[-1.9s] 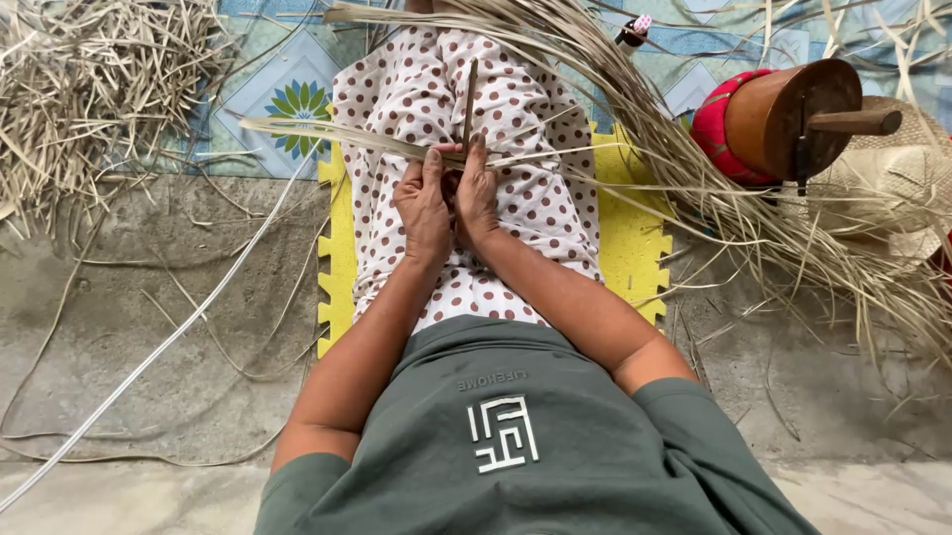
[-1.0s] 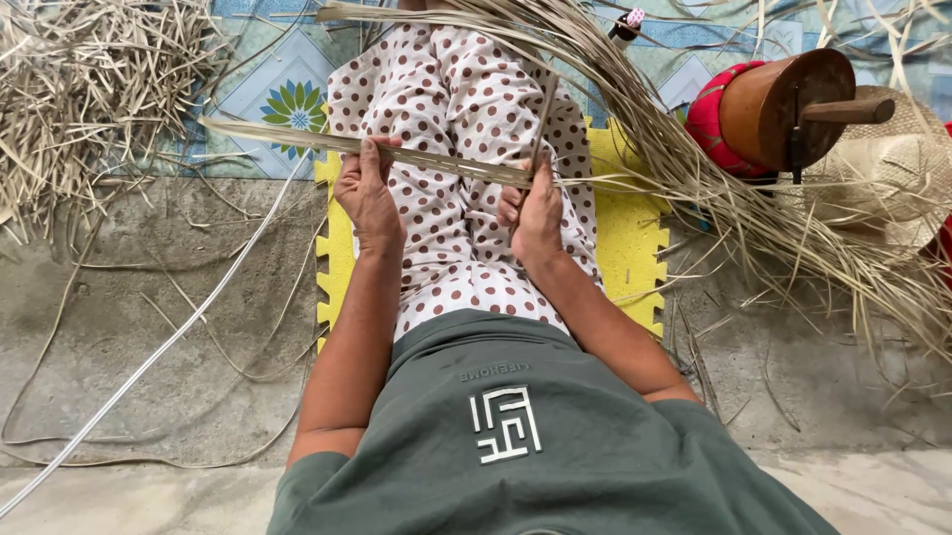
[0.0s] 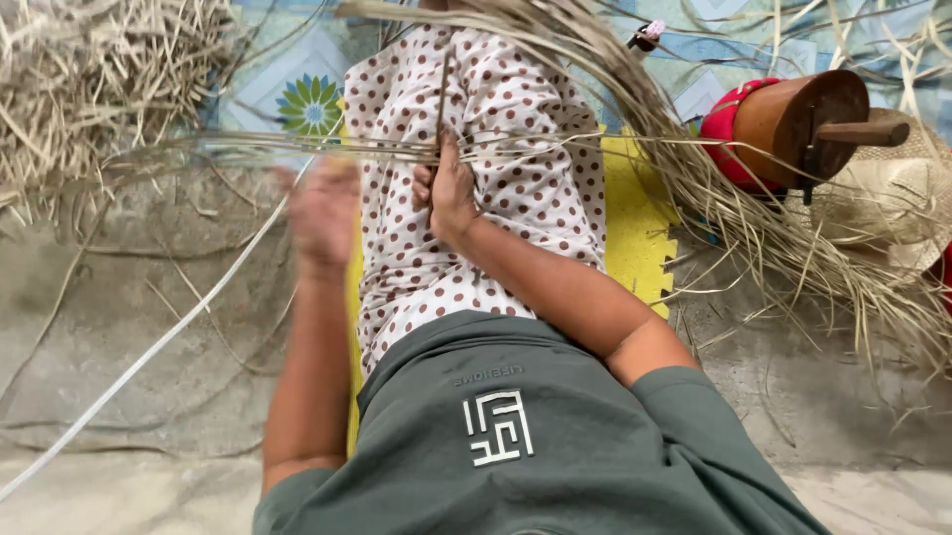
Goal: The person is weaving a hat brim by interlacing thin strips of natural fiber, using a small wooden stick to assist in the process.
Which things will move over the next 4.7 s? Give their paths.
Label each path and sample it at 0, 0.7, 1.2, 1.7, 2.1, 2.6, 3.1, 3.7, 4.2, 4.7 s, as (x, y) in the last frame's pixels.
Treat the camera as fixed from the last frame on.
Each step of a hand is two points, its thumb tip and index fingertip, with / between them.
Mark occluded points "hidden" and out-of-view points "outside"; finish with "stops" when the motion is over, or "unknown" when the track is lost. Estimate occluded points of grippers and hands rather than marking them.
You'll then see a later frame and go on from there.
flat wooden stick: (440, 122) (427, 126) (487, 128) (516, 141) (520, 137) (508, 140) (527, 141) (517, 140) (525, 141) (577, 154)
split palm leaf strips with pointed end: (394, 149) (344, 164) (318, 162) (306, 173) (311, 162) (346, 157) (328, 159) (307, 199) (377, 200) (483, 217)
left hand: (292, 173)/(316, 152) (391, 157)/(409, 163) (353, 157)/(373, 152) (244, 165)/(259, 159) (456, 176)/(475, 179) (496, 157)/(513, 156) (404, 153)/(428, 158) (278, 185)/(303, 194) (515, 200)/(512, 177) (518, 217)/(506, 230)
right hand: (451, 132)/(428, 161) (440, 152)/(421, 158) (505, 137)/(473, 183) (530, 143)/(503, 182) (532, 141)/(500, 169) (501, 166)/(492, 179) (546, 137)/(513, 184) (535, 142)/(505, 178) (540, 151)/(513, 180) (593, 143)/(558, 184)

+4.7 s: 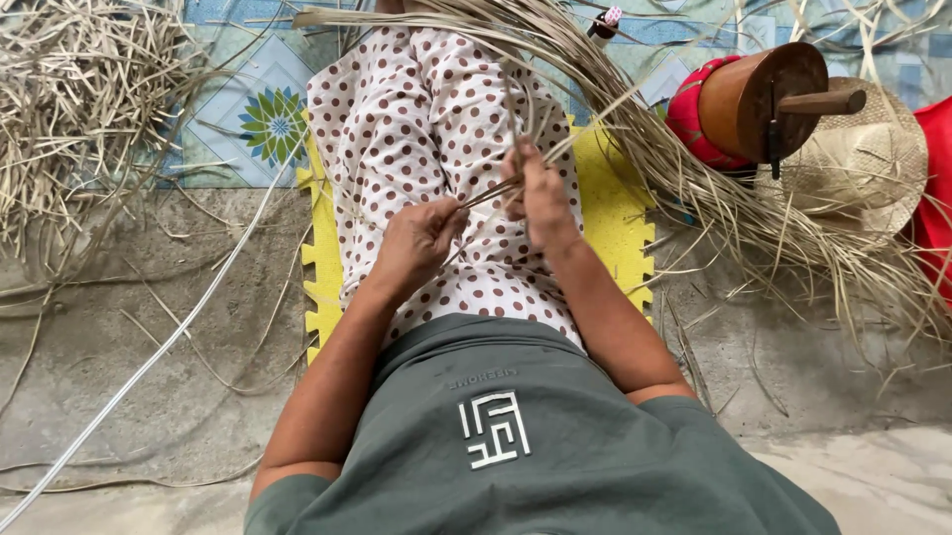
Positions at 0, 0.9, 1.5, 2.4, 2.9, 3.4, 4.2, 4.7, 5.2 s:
flat wooden stick: (516, 146) (615, 129) (488, 212) (530, 194) hidden hidden (432, 189) (573, 138) (598, 147)
split palm leaf strips with pointed end: (431, 220) (437, 237) (431, 252) (348, 254) (442, 206) (405, 280) (556, 164) (541, 204) (524, 192)
left hand: (466, 215)/(457, 230) (460, 231)/(463, 254) (479, 237)/(480, 249) (486, 224)/(490, 214) (189, 113)/(181, 137) (485, 286)/(487, 213) (441, 224)/(429, 230) (474, 277)/(451, 301) (297, 260)/(283, 245)
right hand: (529, 133)/(502, 178) (622, 128)/(600, 160) (469, 222)/(493, 223) (495, 212)/(476, 190) unknown

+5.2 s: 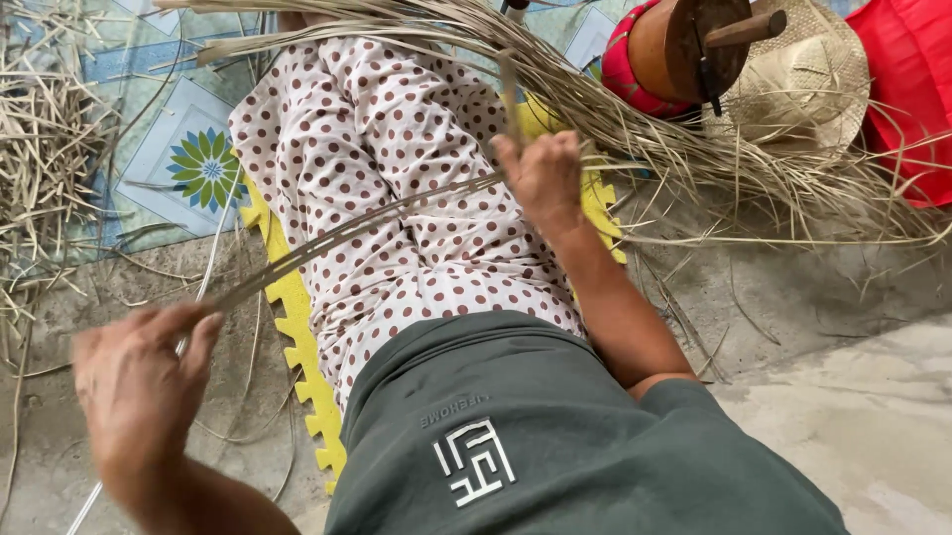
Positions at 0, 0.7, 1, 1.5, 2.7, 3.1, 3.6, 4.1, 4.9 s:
flat wooden stick: (515, 126) (468, 163) (542, 123) (524, 146) (570, 136) (504, 175) (492, 189) (570, 141) (442, 171)
split palm leaf strips with pointed end: (446, 190) (459, 228) (460, 226) (365, 228) (371, 281) (353, 287) (383, 289) (321, 322) (220, 360)
left hand: (224, 316)/(207, 303) (438, 251)/(432, 268) (381, 284)/(382, 304) (148, 270)/(113, 247) (355, 291)/(363, 301) (460, 243)/(455, 207) (503, 244)/(501, 258) (426, 276)/(433, 293) (381, 243)/(397, 253)
right hand: (493, 142)/(522, 173) (455, 177)/(479, 201) (525, 132)/(545, 167) (511, 157)/(536, 194) (544, 144)/(573, 175) (492, 189)/(524, 217) (483, 204)/(509, 220) (553, 146)/(578, 176) (430, 187)/(406, 198)

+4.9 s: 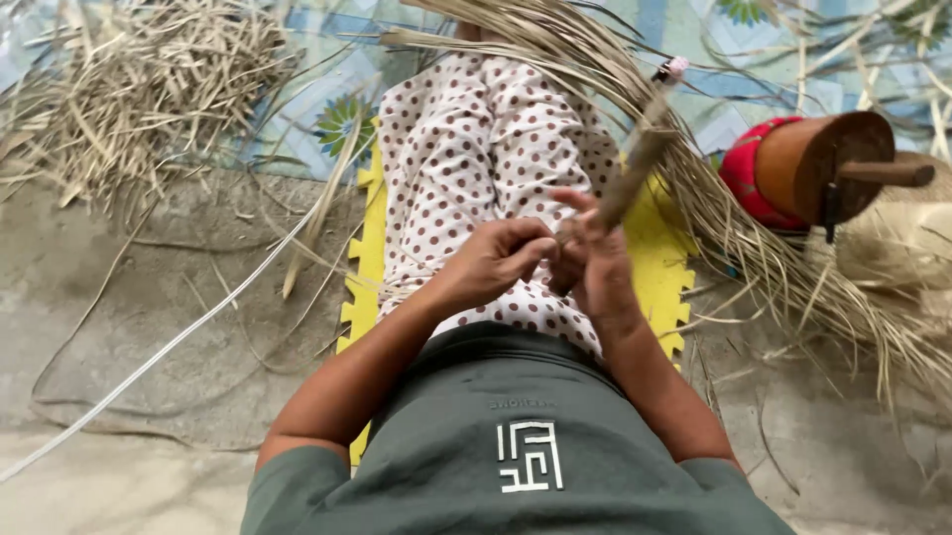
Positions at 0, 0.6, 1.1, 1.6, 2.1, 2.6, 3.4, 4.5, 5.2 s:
flat wooden stick: (617, 201) (704, 197) (764, 195) (689, 206) (601, 218) (627, 223) (779, 334) (485, 31) (466, 56)
split palm leaf strips with pointed end: (372, 285) (618, 250) (583, 281) (590, 290) (614, 292) (619, 289) (569, 300) (516, 257) (509, 254)
split palm leaf strips with blunt end: hidden hidden hidden hidden hidden hidden hidden (515, 20) (501, 44)
left hand: (552, 241)/(558, 254) (323, 159)/(341, 150) (464, 239)/(461, 246) (531, 253)/(519, 247) (582, 260)/(572, 269) (594, 275)/(584, 288) (421, 227)/(418, 234) (447, 227)/(456, 219) (425, 205)/(433, 197)

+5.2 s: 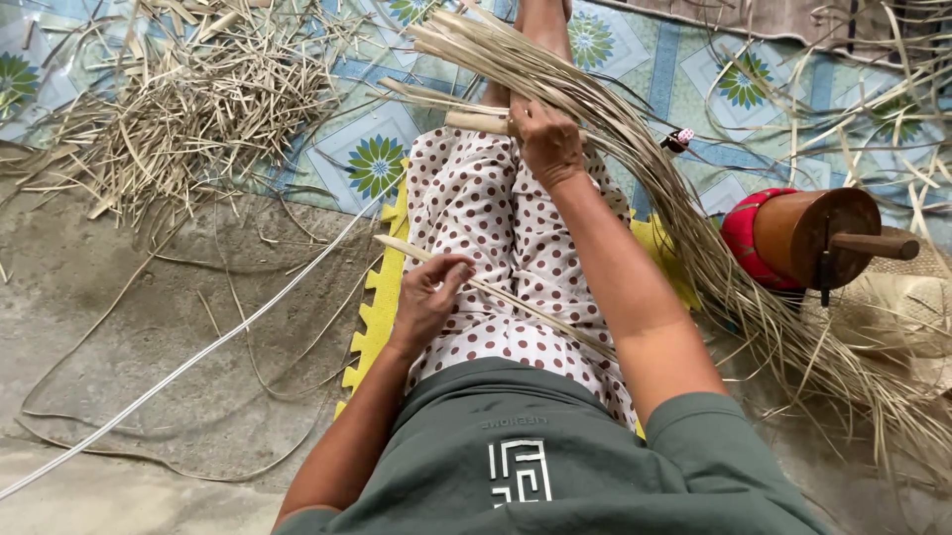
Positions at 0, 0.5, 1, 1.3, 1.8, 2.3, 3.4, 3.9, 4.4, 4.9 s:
flat wooden stick: (509, 126) (520, 178) (532, 155) (704, 194) (889, 352) (752, 233) (743, 259) (565, 185) outside (941, 147)
split palm leaf strips with pointed end: (521, 303) (545, 305) stops
split palm leaf strips with blunt end: (543, 119) (524, 145) (526, 157) (564, 176) (566, 220) (593, 351) hidden (548, 194) (848, 93) (818, 129)
left hand: (463, 270)/(470, 262) (383, 154)/(388, 155) (391, 173)/(400, 168) (326, 186)/(333, 185) (300, 159)/(295, 155) (514, 228)/(524, 205) (248, 44)/(258, 18) (507, 203)/(539, 182) (411, 206)/(409, 195) (468, 206)/(481, 201)
right hand: (516, 111)/(520, 107) (527, 159)/(524, 145) (510, 146)/(500, 149) (688, 170)/(682, 182) (893, 327)/(885, 324) (735, 219)/(732, 204) (737, 237)/(725, 233) (563, 180)/(533, 202) outside outside

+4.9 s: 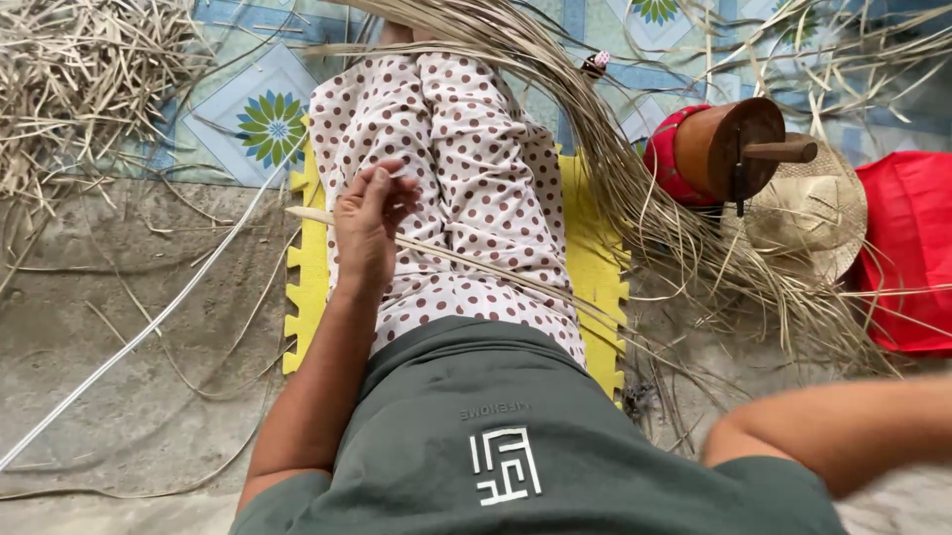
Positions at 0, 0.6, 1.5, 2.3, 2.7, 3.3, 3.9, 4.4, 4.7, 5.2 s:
flat wooden stick: (841, 68) (768, 164) (508, 190) hidden hidden (531, 178) (414, 141) (419, 170) (428, 175) (490, 133)
split palm leaf strips with blunt end: (731, 60) (665, 150) (573, 136) (615, 162) (700, 175) (647, 151) (548, 174) (549, 187) (540, 197) (527, 160)
left hand: (383, 174)/(397, 167) (503, 195)/(554, 235) (429, 151)/(412, 120) (309, 124)/(321, 138) (505, 113)/(511, 98) (463, 126)/(459, 93) (406, 137)/(423, 138) (373, 116)/(390, 120) (319, 105)/(347, 113) (374, 121)/(411, 109)
right hand: outside (762, 159)/(756, 144) (501, 205)/(496, 207) (910, 179)/(861, 201) unknown

